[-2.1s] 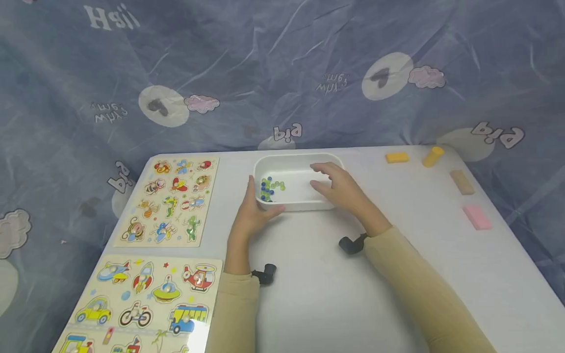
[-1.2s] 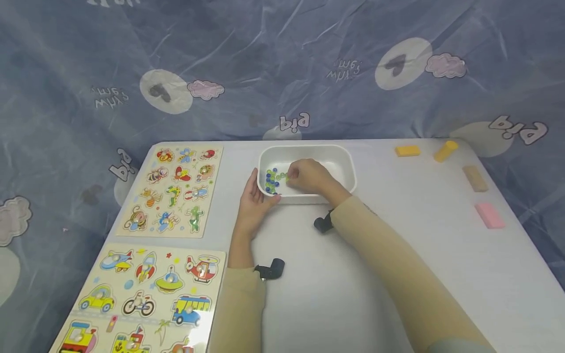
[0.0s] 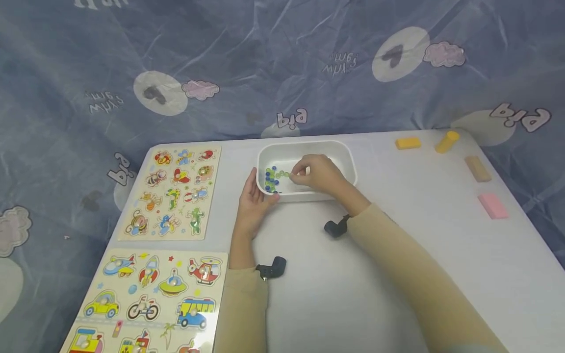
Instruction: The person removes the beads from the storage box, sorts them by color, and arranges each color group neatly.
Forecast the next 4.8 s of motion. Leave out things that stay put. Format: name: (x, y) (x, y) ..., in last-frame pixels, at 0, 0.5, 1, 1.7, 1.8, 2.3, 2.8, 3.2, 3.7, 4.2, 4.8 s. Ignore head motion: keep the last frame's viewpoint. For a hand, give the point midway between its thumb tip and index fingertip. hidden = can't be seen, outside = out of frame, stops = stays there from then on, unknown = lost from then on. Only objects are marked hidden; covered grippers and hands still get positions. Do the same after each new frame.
green glass bead: (291, 176) (298, 207) (299, 221) stops
blue glass bead: (276, 182) (276, 182) (276, 182) (276, 182) (276, 182) (276, 182) (276, 182) (276, 181) (280, 177) (297, 187) (298, 243)
right hand: (299, 177) (305, 209) (305, 223) (305, 214) (304, 205) (294, 172) (285, 179) (283, 182) (286, 176) (303, 190) (305, 246)

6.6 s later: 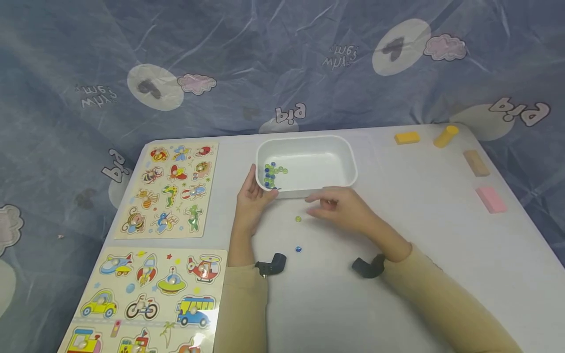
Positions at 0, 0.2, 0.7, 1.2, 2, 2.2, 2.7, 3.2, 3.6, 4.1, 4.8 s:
green glass bead: (285, 172) (285, 172) (285, 172) (284, 171) (287, 165) (290, 165) (297, 187) (307, 212) (307, 217) stops
right hand: (313, 208) (315, 185) (297, 169) (290, 171) (292, 167) (294, 167) (301, 191) (311, 214) (311, 218) (311, 220) (314, 184)

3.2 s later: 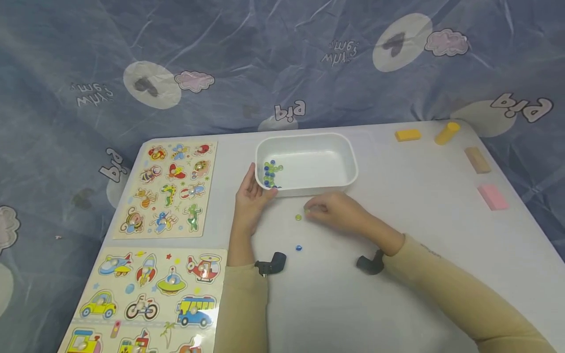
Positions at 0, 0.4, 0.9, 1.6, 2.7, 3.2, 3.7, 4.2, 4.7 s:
green glass bead: (281, 168) (281, 168) (281, 168) (281, 168) (281, 168) (281, 167) (287, 163) (304, 176) (316, 213)
right hand: (312, 213) (312, 217) (311, 219) (314, 182) (289, 168) (285, 168) (292, 164) (309, 178) (323, 217)

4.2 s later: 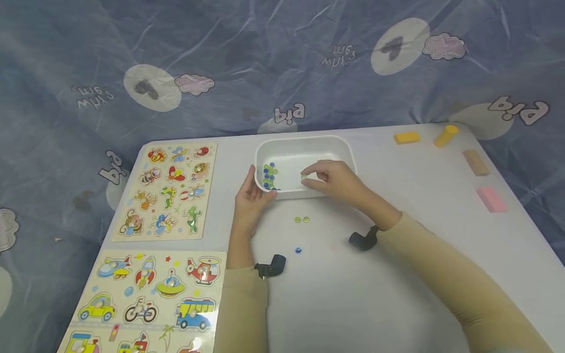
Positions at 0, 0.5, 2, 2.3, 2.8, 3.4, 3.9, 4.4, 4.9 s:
green glass bead: (304, 177) (316, 215) stops
right hand: (309, 180) (323, 218) (319, 221) (319, 221) (327, 190) (299, 176) (280, 178) (281, 182) (287, 177)

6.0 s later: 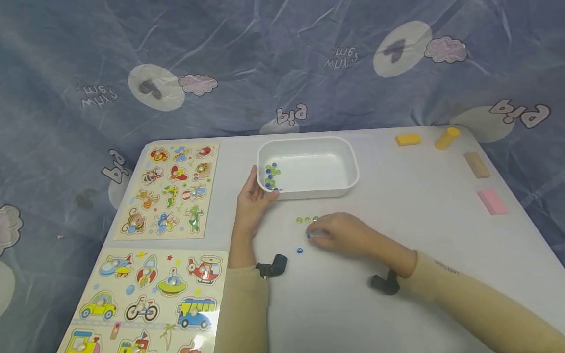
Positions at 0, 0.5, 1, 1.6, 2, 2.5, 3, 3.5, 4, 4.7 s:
blue glass bead: (309, 235) (312, 249) (312, 252) stops
right hand: (316, 238) (318, 252) (317, 254) (314, 254) (318, 245) (317, 183) (301, 173) (288, 173) (281, 171) (291, 171)

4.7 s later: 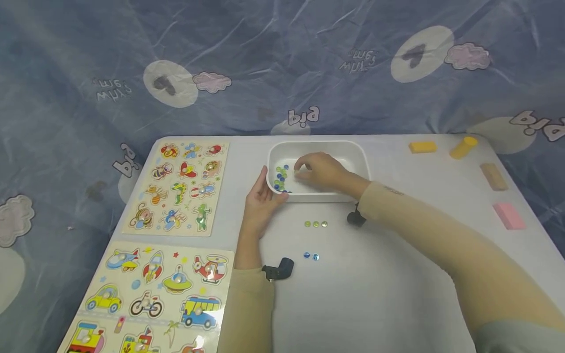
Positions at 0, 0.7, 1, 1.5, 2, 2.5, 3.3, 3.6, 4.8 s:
green glass bead: (297, 173) (330, 191) (337, 211) (335, 224) stops
right hand: (301, 174) (335, 195) (343, 215) (340, 229) (339, 229) (339, 227) (329, 187) (309, 187) (301, 190)

